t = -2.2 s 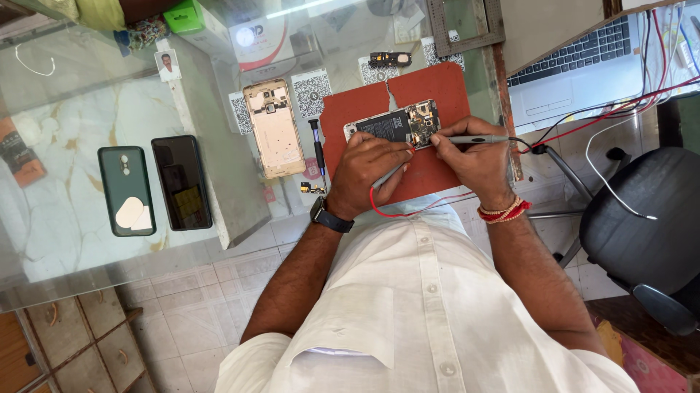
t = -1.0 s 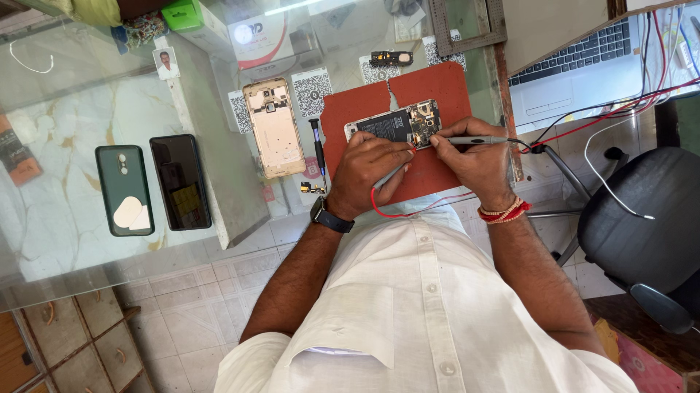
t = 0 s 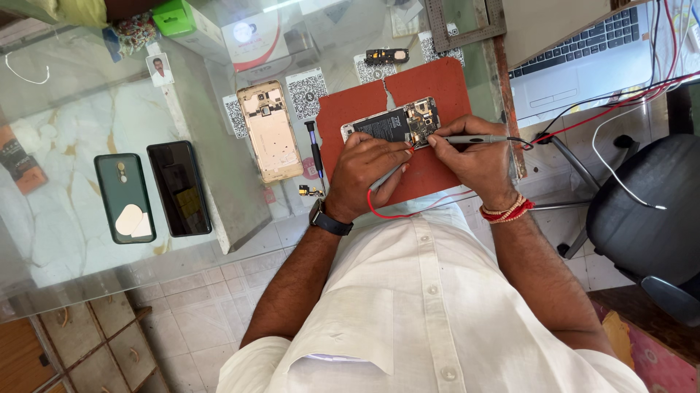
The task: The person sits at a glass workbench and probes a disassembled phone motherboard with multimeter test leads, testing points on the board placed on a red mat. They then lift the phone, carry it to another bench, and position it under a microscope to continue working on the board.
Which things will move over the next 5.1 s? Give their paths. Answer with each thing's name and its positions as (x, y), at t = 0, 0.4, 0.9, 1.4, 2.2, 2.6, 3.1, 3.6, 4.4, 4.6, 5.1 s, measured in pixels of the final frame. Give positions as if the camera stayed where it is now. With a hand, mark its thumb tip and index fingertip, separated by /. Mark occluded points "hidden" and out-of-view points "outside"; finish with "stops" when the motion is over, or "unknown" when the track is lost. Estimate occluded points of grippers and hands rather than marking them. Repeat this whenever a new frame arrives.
grey test probe with red lead: (387, 175) (386, 173) (381, 169) (379, 161) (379, 163) (379, 163) (380, 164) (386, 161) stops
grey test probe with black lead: (471, 139) (469, 136) (459, 133) (452, 126) (456, 127) (455, 127) (458, 126) (466, 126) (468, 128) stops
left hand: (403, 165)/(409, 155) (403, 162)/(408, 153) (400, 158)/(406, 148) (396, 152)/(404, 144) (398, 154)/(405, 144) (399, 153)/(405, 143) (400, 153)/(406, 145) (402, 155)/(407, 145) stops
right hand: (432, 138)/(440, 136) (430, 138)/(438, 136) (425, 136)/(432, 133) (420, 131)/(426, 129) (422, 131)/(426, 130) (422, 130)/(427, 130) (423, 132)/(428, 130) (429, 126)/(435, 125) stops

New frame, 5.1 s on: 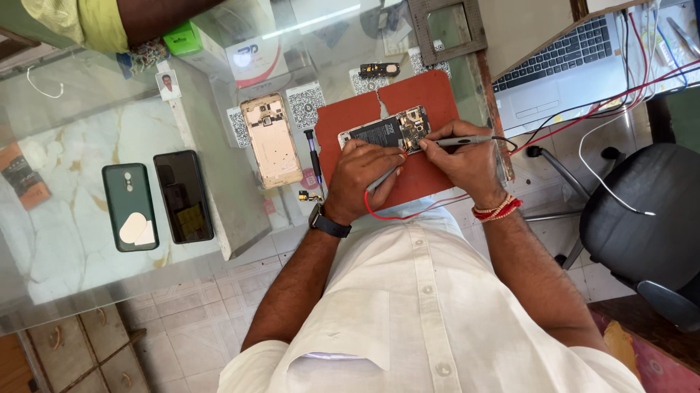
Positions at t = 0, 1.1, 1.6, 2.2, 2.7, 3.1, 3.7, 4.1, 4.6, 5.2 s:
grey test probe with black lead: (460, 141) (459, 143) (458, 142) (458, 142) (458, 142) (459, 141) (458, 141) (458, 142) (458, 142) (445, 140)

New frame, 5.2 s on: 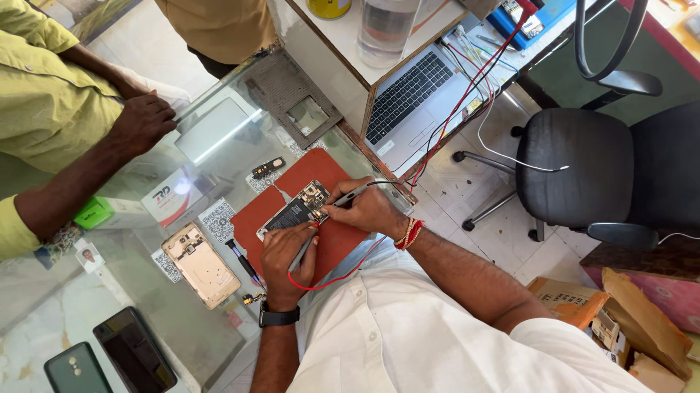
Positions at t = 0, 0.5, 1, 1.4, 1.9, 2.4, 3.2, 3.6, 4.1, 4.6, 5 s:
grey test probe with black lead: (349, 196) (349, 195) (348, 194) (352, 192) (363, 190) stops

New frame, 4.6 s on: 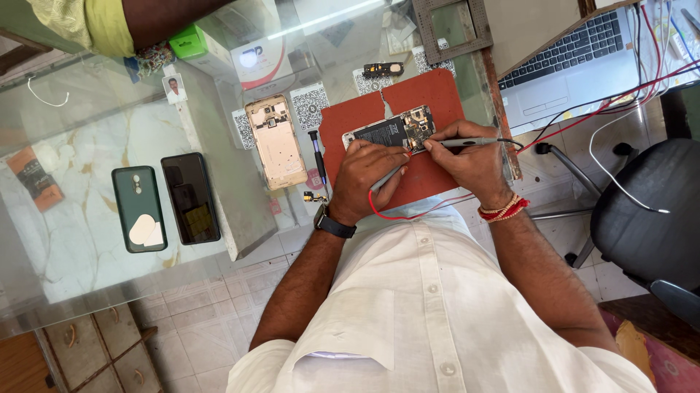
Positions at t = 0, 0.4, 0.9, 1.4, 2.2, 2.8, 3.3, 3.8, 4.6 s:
grey test probe with red lead: (388, 176) (387, 176) (381, 174) (381, 173) (387, 173) (388, 176) (385, 187) (388, 191) (402, 196)
grey test probe with black lead: (465, 142) (465, 142) (455, 141) (453, 141) (465, 141) (480, 133) (622, 259) hidden hidden
left hand: (402, 168)/(406, 159) (402, 168)/(405, 158) (399, 164)/(406, 156) (399, 163)/(405, 155) (402, 165)/(406, 157) (406, 170)/(407, 157) (406, 182)/(400, 161) (407, 184)/(398, 165) (410, 179)/(410, 162)
right hand: (428, 143)/(435, 140) (427, 145)/(434, 142) (421, 145)/(429, 142) (421, 144)/(427, 142) (429, 141)/(434, 138) (452, 127)/(450, 135) (551, 242)/(517, 230) (558, 379)/(543, 372) (529, 380)/(542, 367)

